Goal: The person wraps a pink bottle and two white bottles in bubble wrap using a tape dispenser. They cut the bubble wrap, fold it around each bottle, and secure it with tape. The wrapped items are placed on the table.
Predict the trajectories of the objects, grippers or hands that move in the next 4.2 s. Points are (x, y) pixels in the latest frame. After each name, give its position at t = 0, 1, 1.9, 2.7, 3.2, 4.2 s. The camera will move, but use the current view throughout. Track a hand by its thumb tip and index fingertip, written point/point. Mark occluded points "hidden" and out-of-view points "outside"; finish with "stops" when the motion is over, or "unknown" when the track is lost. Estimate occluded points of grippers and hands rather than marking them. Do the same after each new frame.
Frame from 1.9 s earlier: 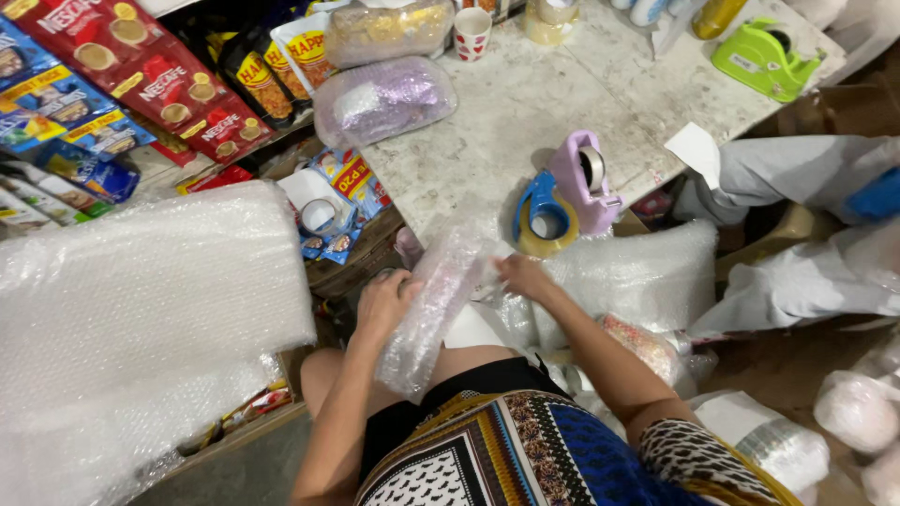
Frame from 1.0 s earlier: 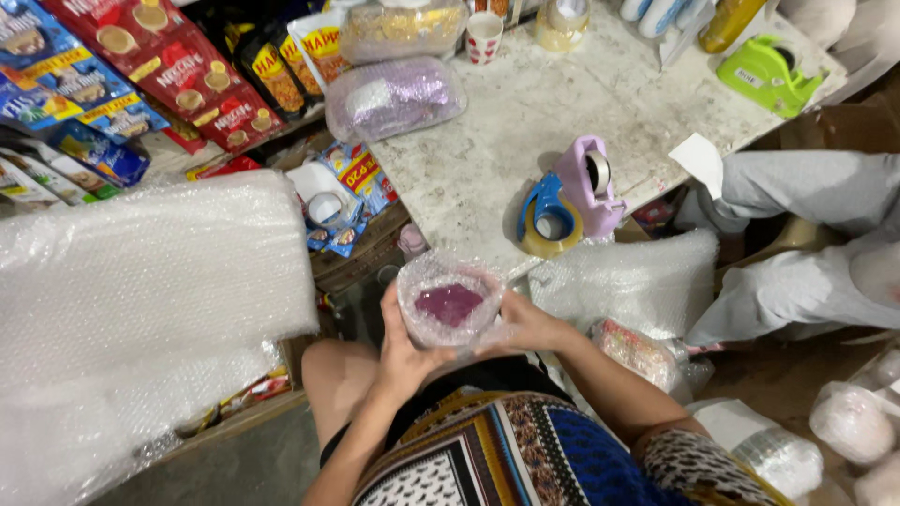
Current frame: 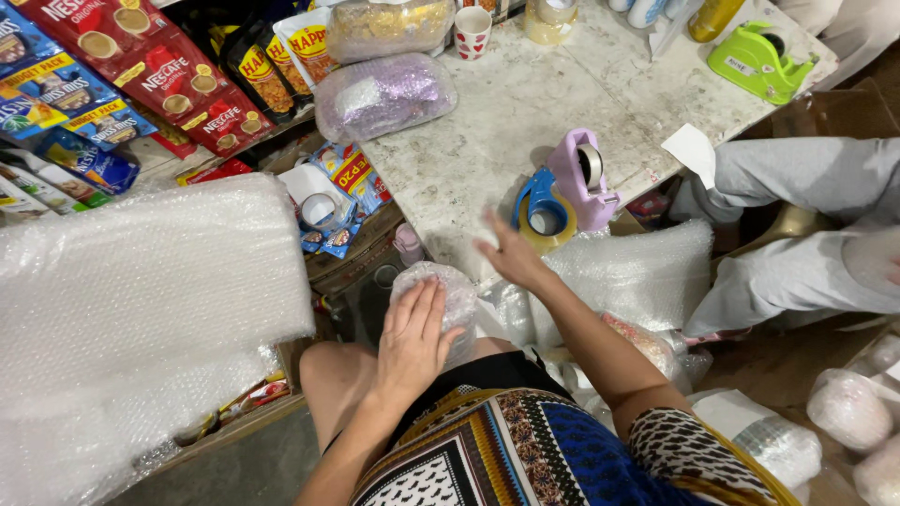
pink bottle in bubble wrap: (436, 306) (435, 315) (426, 314) (432, 311) (430, 303) (472, 280)
blue tape dispenser with clear tape: (543, 214) (476, 269) (527, 348) (487, 300) (560, 319) (528, 219)
left hand: (463, 329)/(441, 285) (478, 330)/(463, 308) (433, 320)/(395, 285) (437, 298)/(356, 247) (412, 294)/(390, 249) (407, 331)/(395, 304)
right hand: (482, 244)/(493, 213) (496, 210)/(481, 251) (529, 346)/(537, 336) (521, 291)/(496, 289) (533, 309)/(552, 308) (472, 320)/(467, 294)

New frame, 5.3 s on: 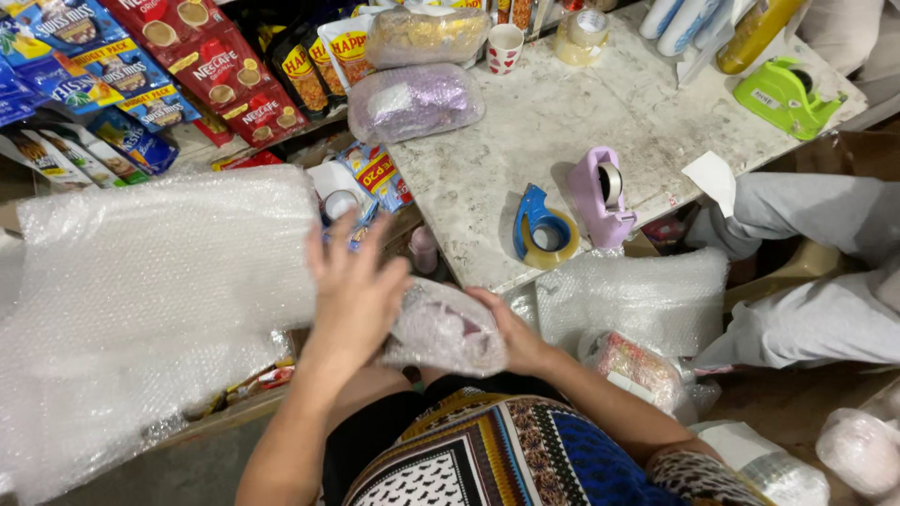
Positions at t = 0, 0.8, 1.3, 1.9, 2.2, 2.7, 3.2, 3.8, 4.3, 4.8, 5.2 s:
pink bottle in bubble wrap: (443, 327) (453, 304) (453, 306) (445, 302) (448, 304) (451, 299) (457, 293) (450, 306) (454, 307) (457, 300) (448, 306)
blue tape dispenser with clear tape: (543, 232) (543, 232) (543, 232) (543, 232) (543, 232) (543, 232) (542, 222) (494, 279) (534, 340) (563, 318) (482, 298)
left hand: (399, 287)/(401, 274) (451, 350)/(434, 303) (443, 308)/(436, 274) (426, 292)/(428, 280) (416, 302)/(431, 262) (439, 276)/(443, 256) (459, 273)/(452, 262) (432, 278)/(412, 244) (446, 291)/(456, 262) (443, 299)/(447, 257) (429, 287)/(406, 231)
right hand: (465, 366)/(470, 288) (507, 355)/(481, 261) (471, 310)/(464, 278) (451, 286)/(440, 261) (450, 303)/(439, 260) (464, 281)/(453, 251) (520, 243)/(537, 237) (547, 272)/(510, 276) (548, 346)/(538, 337) (584, 314)/(567, 312) (530, 303)/(506, 288)

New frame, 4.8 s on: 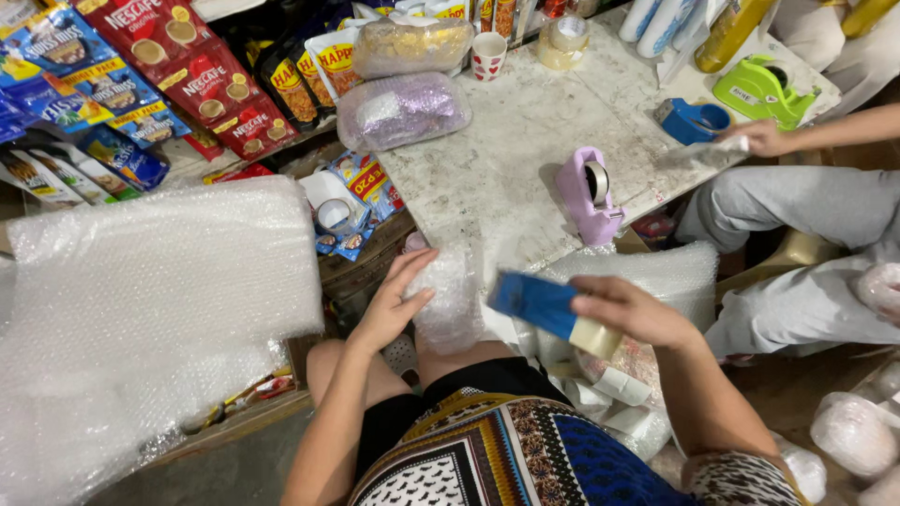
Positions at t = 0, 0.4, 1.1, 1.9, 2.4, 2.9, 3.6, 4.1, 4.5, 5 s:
pink bottle in bubble wrap: (449, 298) (440, 305) (443, 291) (443, 335) (426, 339) (416, 322) (429, 317) (407, 313) (440, 288) (368, 337)
blue tape dispenser with clear tape: (554, 312) (472, 295) (564, 356) (549, 281) (490, 305) (496, 310) (557, 306) (545, 220) (542, 203) (542, 203)
left hand: (434, 298)/(437, 255) (420, 286)/(395, 231) (447, 310)/(417, 248) (461, 332)/(438, 280) (451, 321)/(405, 286) (445, 347)/(405, 292) (431, 324)/(401, 272) (378, 298)/(409, 300) (396, 282)/(417, 277) (343, 349)/(360, 343)
right hand: (574, 307)/(558, 306) (520, 298)/(497, 284) (542, 362)/(565, 355) (578, 270)/(558, 271) (509, 316)/(502, 316) (514, 310)/(507, 306) (577, 330)/(571, 321) (521, 256)/(535, 240) (469, 269)/(445, 273) (478, 285)/(487, 278)

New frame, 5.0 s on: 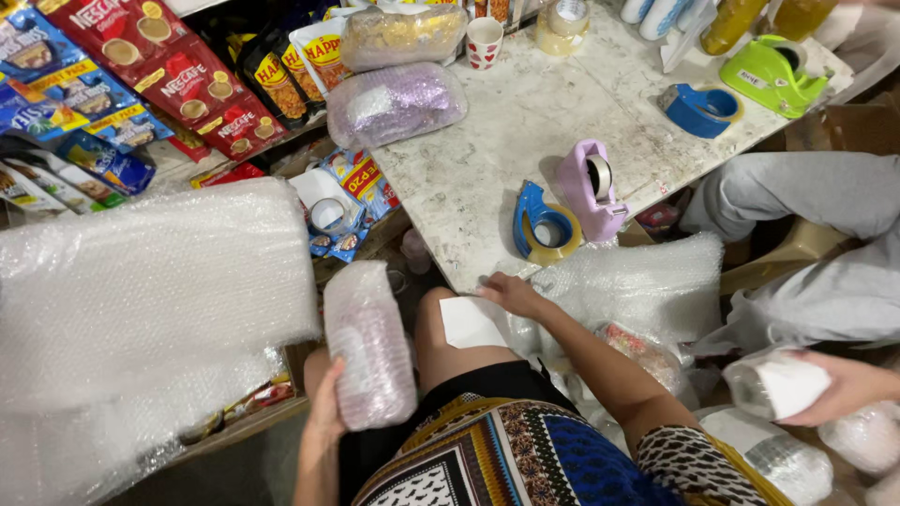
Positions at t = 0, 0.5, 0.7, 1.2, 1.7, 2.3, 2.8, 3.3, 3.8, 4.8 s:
pink bottle in bubble wrap: (368, 346) (351, 397) (356, 399) (376, 359) (471, 299) (458, 303) (465, 296) (463, 294) (467, 282) (462, 278)
white paper shipping label: (474, 322) (478, 335) (479, 349) (468, 305) (536, 255) (481, 296) (486, 309) (493, 324) (493, 313) (502, 303)
left hand: (343, 359)/(361, 351) (318, 411)/(330, 391) (323, 410)/(338, 395) (366, 362)/(340, 337) (483, 295)/(470, 267) (455, 286)/(431, 268) (462, 292)/(445, 270) (452, 291)/(433, 270) (444, 281)/(448, 269) (469, 311)/(470, 285)
right hand: (479, 290)/(488, 281) (484, 307)/(490, 295) (441, 307)/(435, 302) (506, 255)/(496, 250) (569, 267)/(560, 261) (501, 294)/(493, 291) (474, 292)/(465, 275) (444, 276)/(443, 277) (509, 290)/(526, 279) (515, 322)/(511, 317)

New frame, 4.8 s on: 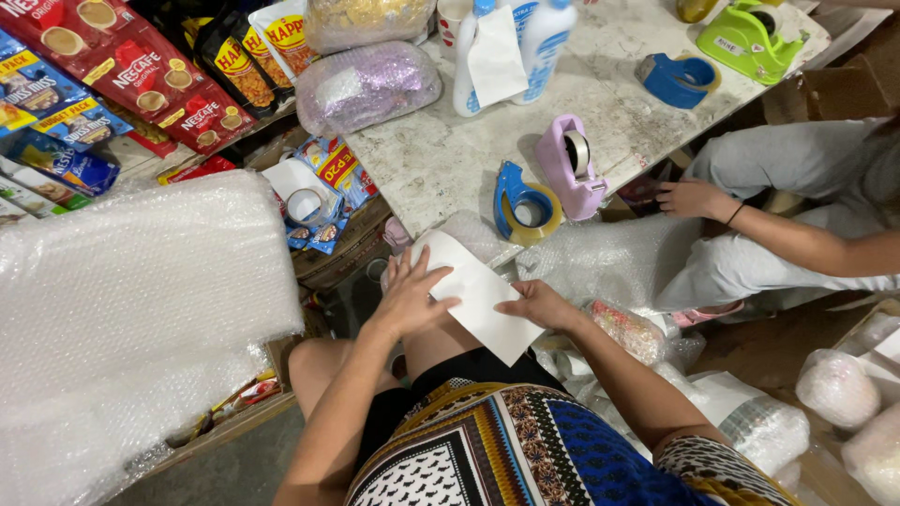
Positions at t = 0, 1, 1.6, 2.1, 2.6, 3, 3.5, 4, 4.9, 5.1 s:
white paper shipping label: (475, 297) (470, 293) (471, 294) (481, 297) (476, 291) (460, 265) (466, 247) (451, 234) (414, 226) (409, 222)
left hand: (452, 300)/(452, 273) (455, 300)/(453, 281) (454, 287)/(455, 285) (466, 301)/(461, 288) (462, 297)/(461, 296) (458, 295)/(460, 293) (433, 258)/(430, 252) (421, 248)/(418, 239) (398, 242)/(395, 235) (397, 242)/(394, 234)
right hand: (499, 309)/(495, 304) (482, 292)/(472, 287) (477, 301)/(480, 287) (488, 308)/(485, 292) (481, 307)/(485, 289) (496, 303)/(511, 288) (515, 272)/(516, 261) (459, 273)/(456, 252) (432, 270)/(425, 257) (434, 273)/(423, 256)

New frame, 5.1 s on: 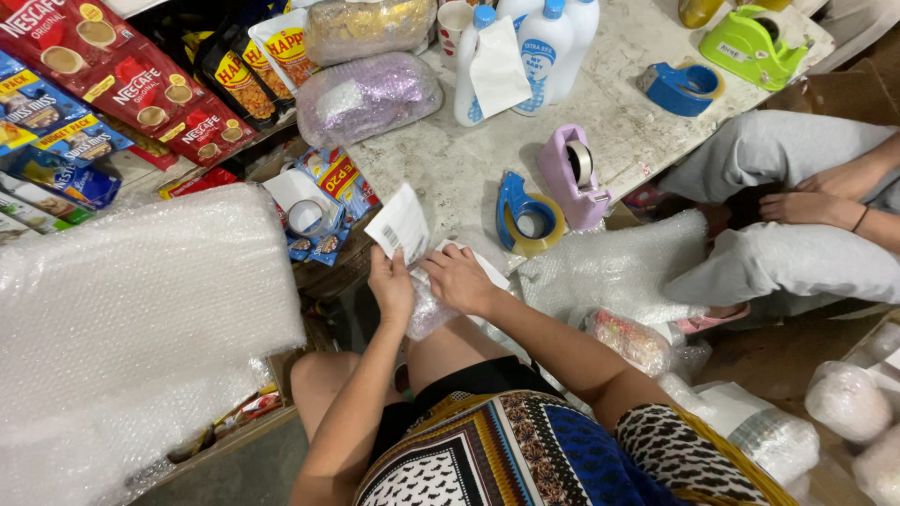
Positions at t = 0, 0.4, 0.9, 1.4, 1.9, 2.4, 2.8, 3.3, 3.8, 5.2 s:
pink bottle in bubble wrap: (439, 292) (446, 289) (451, 281) (443, 280) (444, 273) (440, 272) (439, 271) (439, 271) (438, 271) (448, 283)
white paper shipping label: (408, 232) (449, 250) (455, 270) (445, 264) (455, 264) (441, 240) (433, 222) (430, 215) (430, 208) (447, 259)
left hand: (396, 252)/(393, 244) (425, 261)/(419, 253) (425, 269)/(422, 261) (419, 275)/(420, 259) (451, 289)/(434, 254) (434, 257)/(420, 242) (427, 244)/(416, 227) (422, 236)/(414, 223) (419, 231)/(411, 220) (432, 316)/(430, 286)
right hand: (433, 283)/(422, 266) (442, 270)/(437, 263) (476, 278)/(487, 257) (482, 275)/(502, 258) (473, 253)/(472, 244) (459, 244)/(457, 230) (443, 222)/(448, 218) (446, 225)/(446, 214) (445, 227)/(441, 215) (478, 298)/(481, 269)

